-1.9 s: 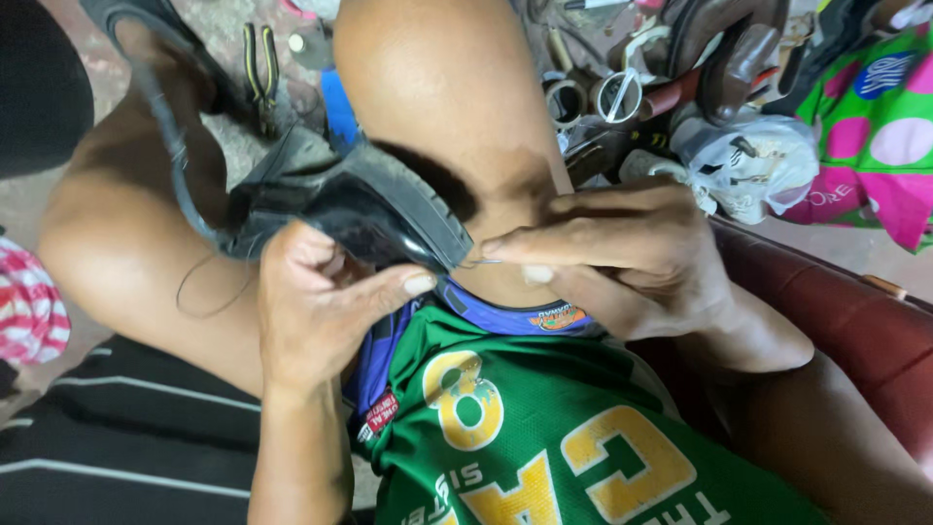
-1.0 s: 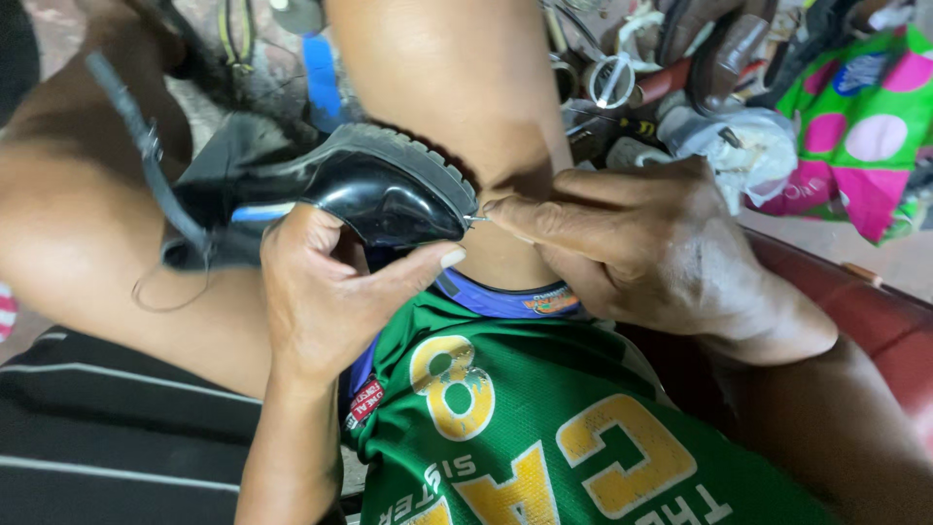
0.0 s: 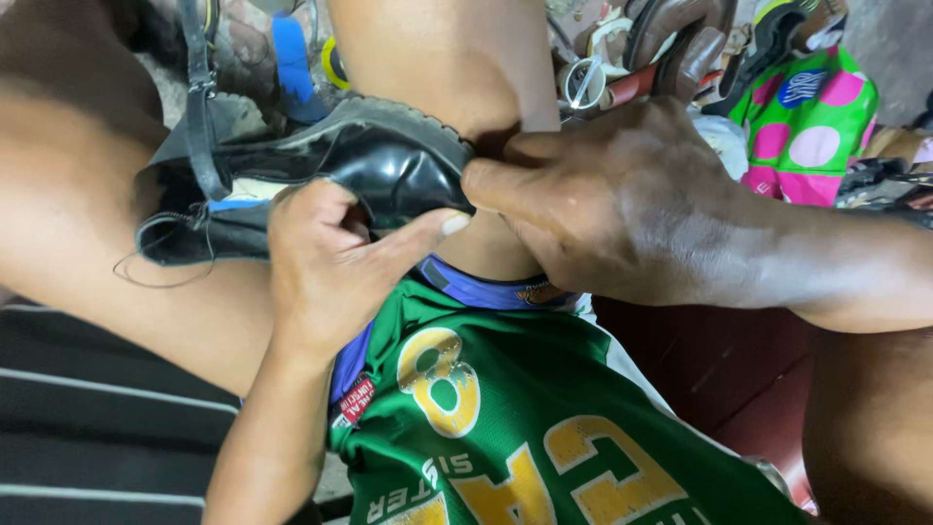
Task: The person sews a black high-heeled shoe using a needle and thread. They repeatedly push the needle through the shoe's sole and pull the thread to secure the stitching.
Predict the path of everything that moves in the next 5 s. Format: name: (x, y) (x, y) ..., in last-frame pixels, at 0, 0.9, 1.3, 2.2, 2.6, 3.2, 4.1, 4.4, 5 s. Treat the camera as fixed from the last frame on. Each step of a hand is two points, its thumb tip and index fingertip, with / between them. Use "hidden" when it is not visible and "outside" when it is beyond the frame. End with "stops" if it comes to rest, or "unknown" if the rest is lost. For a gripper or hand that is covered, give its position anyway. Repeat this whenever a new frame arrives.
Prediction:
black high-heeled shoe: (303, 178) (316, 190) (324, 184) (328, 185) (316, 182) (297, 184) (300, 170) (303, 162) (312, 171)
wooden-handled sewing awl: (519, 190) (566, 181) (580, 177) (585, 180) (575, 176) (492, 199) (469, 205) (477, 200) (517, 186)
black thread: (153, 270) (115, 320) (100, 341) (91, 298) (93, 310) (97, 285) (146, 267) (161, 283) (192, 316)
left hand: (458, 215)/(426, 198) (249, 330)/(218, 307) (309, 266)/(284, 259) (290, 276)/(269, 269) (340, 249)/(314, 240) (322, 243)/(327, 246) (363, 210)/(359, 240) (363, 217)/(357, 246) (361, 210)/(355, 225)
right hand: (515, 194)/(499, 190) (540, 199)/(530, 177) (548, 193)/(536, 168) (562, 200)/(538, 174) (547, 193)/(530, 172) (522, 208)/(518, 194) (491, 202)/(500, 201) (502, 204)/(495, 195) (500, 213)/(586, 178)

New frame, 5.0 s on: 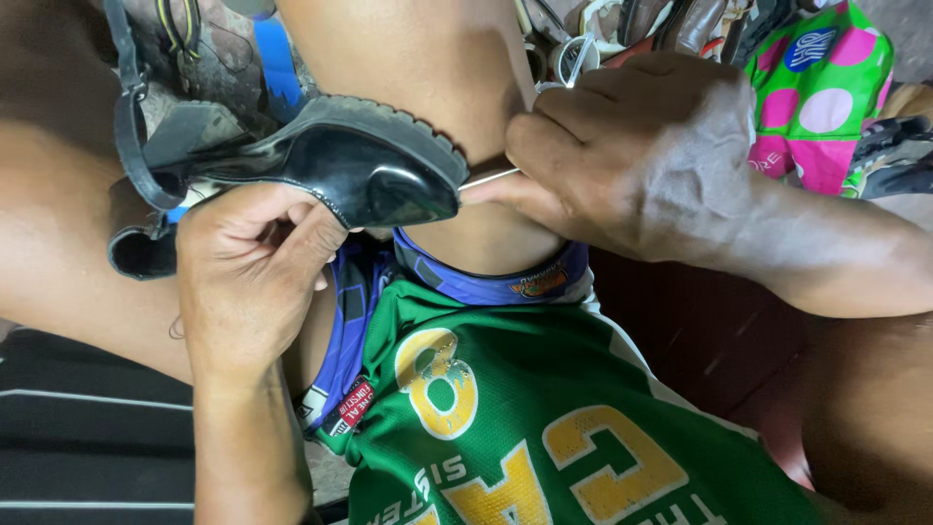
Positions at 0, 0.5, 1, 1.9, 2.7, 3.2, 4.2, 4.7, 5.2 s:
black high-heeled shoe: (292, 172) (288, 179) (282, 176) (323, 174) (306, 172) (296, 188) (297, 204) (320, 192) (303, 198)
wooden-handled sewing awl: (503, 174) (508, 171) (571, 107) (570, 173) (570, 172) (539, 176) (570, 190) (555, 181) (528, 197)
black thread: (178, 328) (341, 241) (496, 158) (525, 192) (512, 212) (501, 236) (500, 201) (519, 175) (165, 303)
left hand: (346, 209)/(341, 224) (343, 215)/(325, 222) (321, 228)/(307, 220) (406, 151)/(380, 148) (450, 188)/(450, 114) (524, 250)/(482, 91) (297, 273)/(272, 230) (325, 263)/(298, 263) (115, 311)/(117, 321)
right hand: (487, 203)/(575, 161) (485, 210)/(578, 157) (535, 163)/(636, 119) (485, 255)/(495, 161) (578, 204)/(571, 216) (512, 161)/(515, 159) (544, 258)/(536, 151) (476, 232)/(493, 140) (457, 232)/(471, 154)

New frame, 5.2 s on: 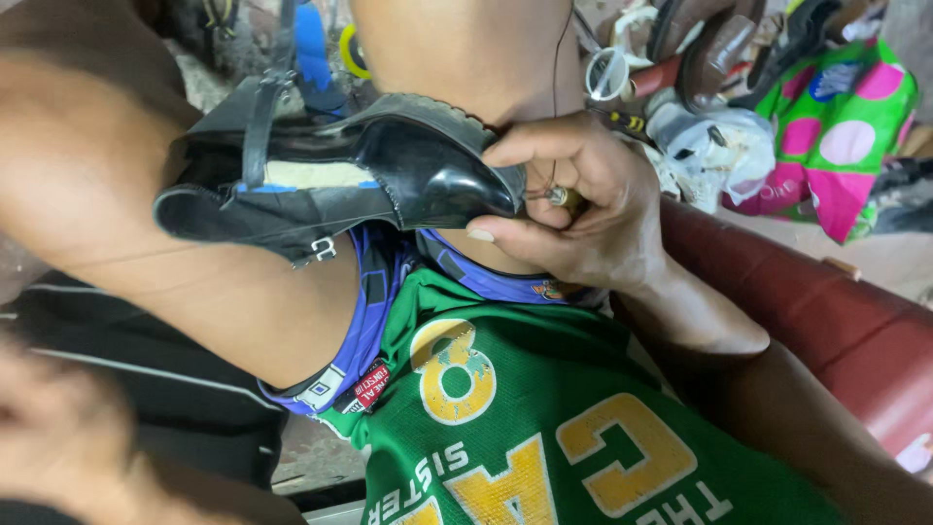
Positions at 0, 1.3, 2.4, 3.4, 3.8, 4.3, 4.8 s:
black high-heeled shoe: (343, 172) (336, 170) (345, 162) (362, 152) (359, 156) (340, 167) (335, 163)
wooden-handled sewing awl: (560, 195) (621, 199) (556, 248) (528, 214) (512, 216) (497, 211) hidden
black thread: (189, 262) (159, 253) (176, 257) (203, 208) (207, 208) (177, 231) (179, 246)
left hand: (141, 264)/(140, 274) (360, 219)/(316, 254) (397, 220)/(357, 238) (483, 254)/(455, 210) (482, 251)/(455, 202) (484, 240)/(435, 202) (475, 231)/(424, 192)
right hand: (485, 223)/(511, 147) (543, 289)/(532, 140) (488, 237)/(521, 235) (575, 230)/(538, 203) (575, 237)/(531, 206) (576, 239)/(522, 194) (540, 227)/(511, 201)

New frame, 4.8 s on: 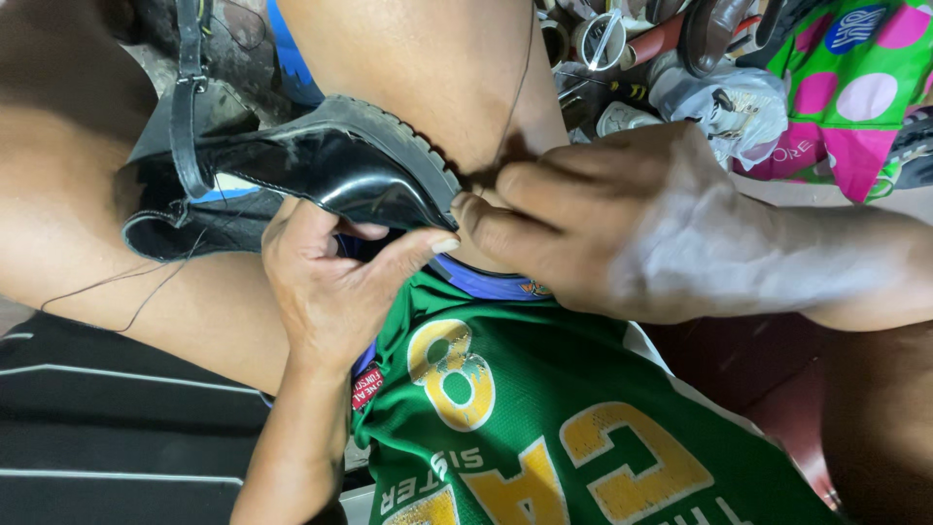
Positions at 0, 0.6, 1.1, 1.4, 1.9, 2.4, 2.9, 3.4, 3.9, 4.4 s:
black high-heeled shoe: (292, 178) (294, 184) (290, 180) (297, 179) (281, 179) (274, 186) (282, 185) (283, 178) (289, 184) (279, 189)
wooden-handled sewing awl: hidden hidden hidden (475, 205) (465, 213) (468, 208) (472, 202) (475, 194) (484, 195) (487, 188)
black thread: (128, 289) (118, 290) (112, 290) (120, 285) (98, 285) (100, 303) (101, 297) (96, 289) (104, 292) (84, 317)
left hand: (453, 234)/(393, 198) (433, 227)/(406, 198) (408, 207)/(408, 192) (406, 211)/(407, 195) (432, 235)/(411, 206) (428, 221)/(405, 198) (420, 224)/(396, 219) (417, 222)/(410, 191) (414, 224)/(398, 222) (355, 254)/(348, 232)
right hand: (516, 231)/(480, 207) (514, 224)/(499, 221) (529, 242)/(492, 197) (521, 213)/(506, 178) (541, 214)/(493, 200) (507, 210)/(490, 205) (501, 196)/(491, 192) (509, 188)/(498, 184) (526, 186)/(512, 185) (518, 188)/(499, 178)

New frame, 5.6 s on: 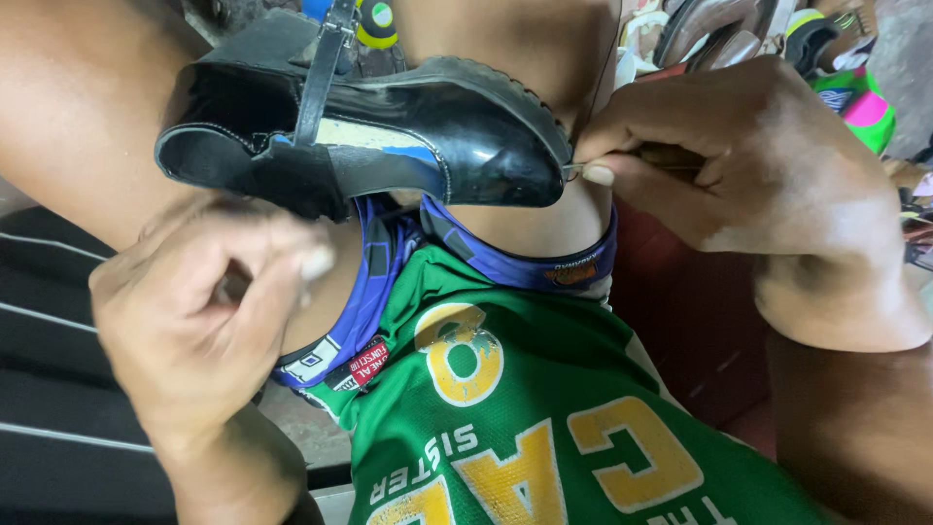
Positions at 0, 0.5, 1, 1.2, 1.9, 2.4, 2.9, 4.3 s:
black high-heeled shoe: (364, 134) (351, 119) (350, 113) (347, 112) (360, 123) (365, 129) (400, 127) (391, 123)
wooden-handled sewing awl: (641, 159) (577, 172) (572, 176) (570, 178) (565, 182) (664, 142) (665, 164) hidden
black thread: hidden (194, 213) (586, 67) (584, 71) (579, 87) (572, 168) (595, 174) (581, 238)
left hand: (313, 236)/(288, 232) (353, 174)/(367, 187) (413, 173)/(418, 188) (416, 173)/(419, 188) (410, 194)/(395, 207) (407, 189)/(391, 171) (581, 205)/(572, 185) (627, 257)/(571, 74)
right hand: (598, 179)/(595, 154) (596, 179)/(584, 162) (609, 186)/(596, 171) (601, 187)/(580, 152) (610, 194)/(604, 148) (603, 175)/(708, 139) (623, 211)/(709, 172) (727, 117)/(711, 69)

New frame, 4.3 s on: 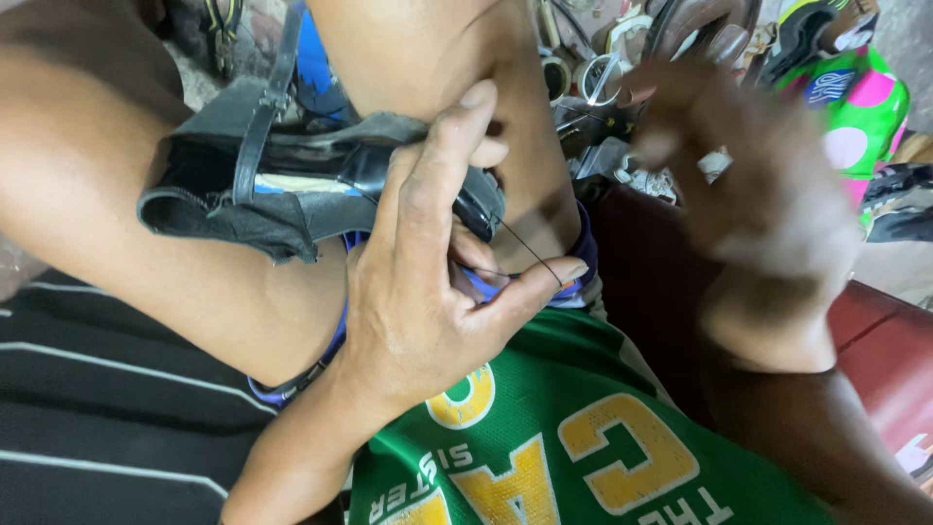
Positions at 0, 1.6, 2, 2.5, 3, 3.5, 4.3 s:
black high-heeled shoe: (321, 175) (340, 176) (342, 168) (324, 168) (329, 165) (328, 169) (325, 162)
wooden-handled sewing awl: hidden (567, 184) (566, 189) (539, 201) (493, 188) (616, 152) (629, 165)
black thread: (528, 255) hidden (161, 265) (133, 260) (140, 254) (538, 215) (160, 235)
right hand: (662, 124)/(635, 82) (484, 224)/(503, 146) (482, 231)/(496, 151) (498, 270)/(476, 135) (517, 192)/(463, 154) (575, 187)/(572, 188) (612, 203)/(595, 219)

